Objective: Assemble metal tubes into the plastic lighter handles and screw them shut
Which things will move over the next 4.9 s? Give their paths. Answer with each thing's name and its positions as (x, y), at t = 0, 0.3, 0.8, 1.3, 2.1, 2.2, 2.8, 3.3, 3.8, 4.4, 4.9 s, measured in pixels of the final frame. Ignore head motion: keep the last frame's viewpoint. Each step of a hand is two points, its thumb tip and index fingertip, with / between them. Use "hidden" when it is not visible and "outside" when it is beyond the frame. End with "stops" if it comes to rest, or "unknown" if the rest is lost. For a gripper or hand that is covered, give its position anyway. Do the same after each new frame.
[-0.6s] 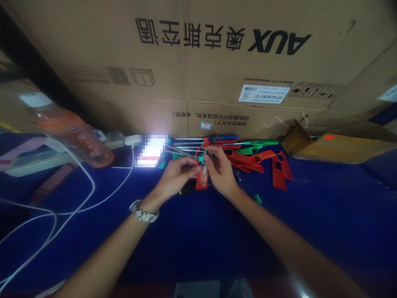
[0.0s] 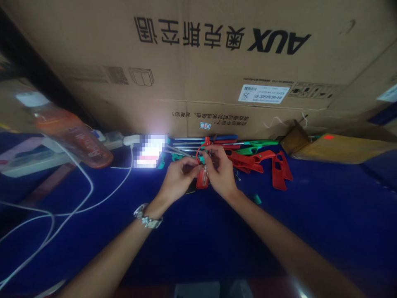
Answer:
red lighter handle with green trigger and gas tank: (203, 171) (202, 168) (203, 168) (203, 168) (205, 167) (205, 167) (201, 169) (195, 166) (192, 163) stops
silver metal lighter tube: (230, 145) (231, 144) (233, 144) hidden hidden hidden hidden hidden (221, 131) (216, 115) (210, 117)
left hand: (205, 168)/(201, 167) (202, 166)/(200, 165) (202, 166)/(201, 166) (203, 166)/(200, 165) (204, 166)/(200, 165) (204, 166)/(199, 165) (198, 153)/(197, 163) (196, 149)/(193, 157) (193, 151)/(189, 159) (194, 152)/(190, 160) (194, 154)/(191, 161)
right hand: (205, 155)/(204, 151) (206, 151)/(210, 157) (208, 151)/(208, 157) (207, 152)/(208, 157) (206, 151)/(215, 149) (206, 151)/(213, 149) (200, 156)/(205, 162) (203, 150)/(202, 155) (211, 134)/(209, 139) (203, 128)/(205, 133) (202, 130)/(204, 128)

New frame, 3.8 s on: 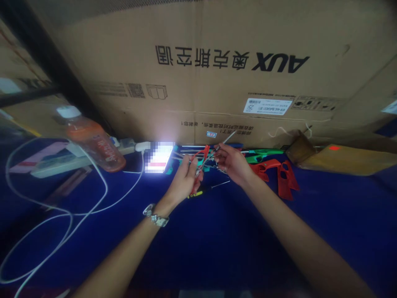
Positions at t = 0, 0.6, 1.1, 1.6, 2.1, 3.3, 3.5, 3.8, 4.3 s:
silver metal lighter tube: (227, 140) (223, 126) (218, 127) (220, 128) (219, 133) (214, 131) (214, 133) (214, 134) (224, 132)
right hand: (218, 143)/(216, 147) (211, 137)/(212, 142) (210, 139)/(211, 136) (210, 141)/(211, 139) (208, 147)/(215, 144) (207, 151)/(200, 147) (209, 150)/(201, 148) (205, 147)/(211, 137) (209, 148)/(214, 150)

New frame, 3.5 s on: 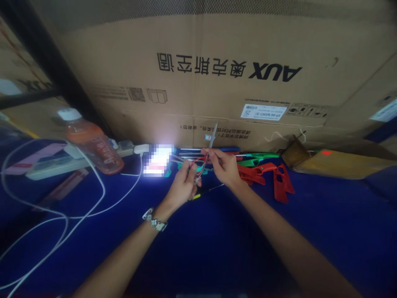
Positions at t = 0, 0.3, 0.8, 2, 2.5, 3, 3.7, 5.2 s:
red lighter handle with green trigger and gas tank: (200, 171) (200, 170) (199, 174) (200, 169) (200, 169) (200, 170) (199, 173) (214, 188)
silver metal lighter tube: (213, 137) (213, 137) (222, 135) (236, 133) (240, 132) (240, 131) (233, 136) (240, 138)
left hand: (200, 163)/(197, 171) (199, 163)/(195, 171) (202, 165)/(198, 172) (202, 178)/(195, 176) (200, 171)/(199, 172) (197, 175)/(191, 173) (204, 175)/(200, 175) (239, 156)/(230, 172)
right hand: (208, 153)/(200, 151) (204, 150)/(210, 140) (208, 151)/(212, 153) (218, 146)/(222, 148) (220, 145)/(225, 147) (219, 145)/(223, 146) (215, 149)/(217, 150) (233, 158)/(236, 152)

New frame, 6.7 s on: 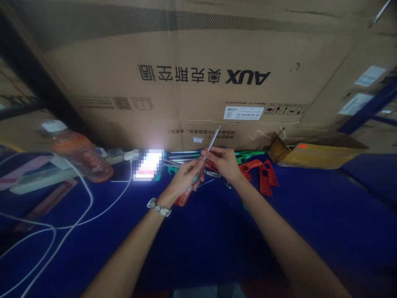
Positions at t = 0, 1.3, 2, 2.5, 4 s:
red lighter handle with green trigger and gas tank: (187, 190) (190, 179) (187, 174) stops
silver metal lighter tube: (213, 141) (173, 139) (169, 141) (170, 140) (161, 152)
red plastic handle cover half: hidden (194, 166) (187, 174) stops
left hand: (207, 159)/(207, 170) (186, 151)/(191, 154) (185, 155)/(189, 152) (189, 153)/(192, 152) (186, 162)/(186, 160)
right hand: (201, 153)/(201, 153) (204, 170)/(201, 157) (194, 179)/(191, 161) (198, 176)/(198, 160) (196, 178)/(197, 164)

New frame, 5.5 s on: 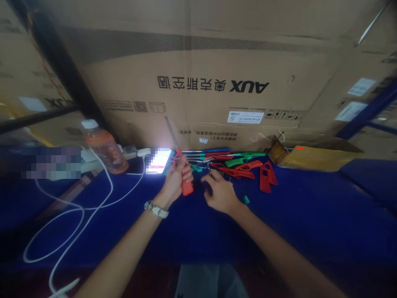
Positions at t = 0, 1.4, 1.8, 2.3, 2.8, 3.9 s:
red lighter handle with green trigger and gas tank: (185, 176) (210, 183) (192, 181) stops
silver metal lighter tube: (171, 132) (233, 180) (234, 183) stops
red plastic handle cover half: (185, 176) (210, 182) (192, 180) stops
black and yellow screwdriver: (208, 190) (242, 153) (214, 147) (203, 148) (197, 156) (208, 159)
left hand: (190, 153)/(187, 164) (203, 189)/(210, 177) (205, 191)/(212, 173) (167, 170)/(174, 170) (170, 170)/(177, 169) (185, 173)/(184, 172)
right hand: (207, 188)/(201, 182) (236, 157)/(242, 157) (209, 150)/(216, 150) (195, 150)/(201, 148) (187, 158)/(194, 157) (197, 159)/(205, 157)

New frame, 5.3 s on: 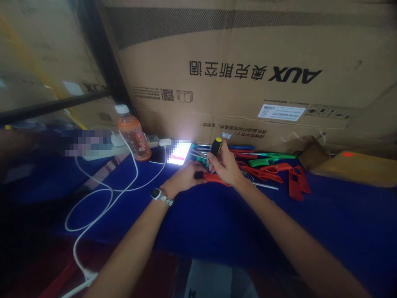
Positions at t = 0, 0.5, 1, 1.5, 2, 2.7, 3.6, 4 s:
black and yellow screwdriver: (215, 149) (207, 150) (209, 150) (213, 150) (217, 152) (211, 150) (210, 153) (208, 152)
right hand: (206, 154)/(210, 148) (199, 159)/(202, 156) (203, 166)/(207, 165) (204, 165)/(207, 156) (204, 160)/(208, 158) (200, 158)/(211, 157) (205, 162)/(205, 165) (201, 161)/(203, 161)

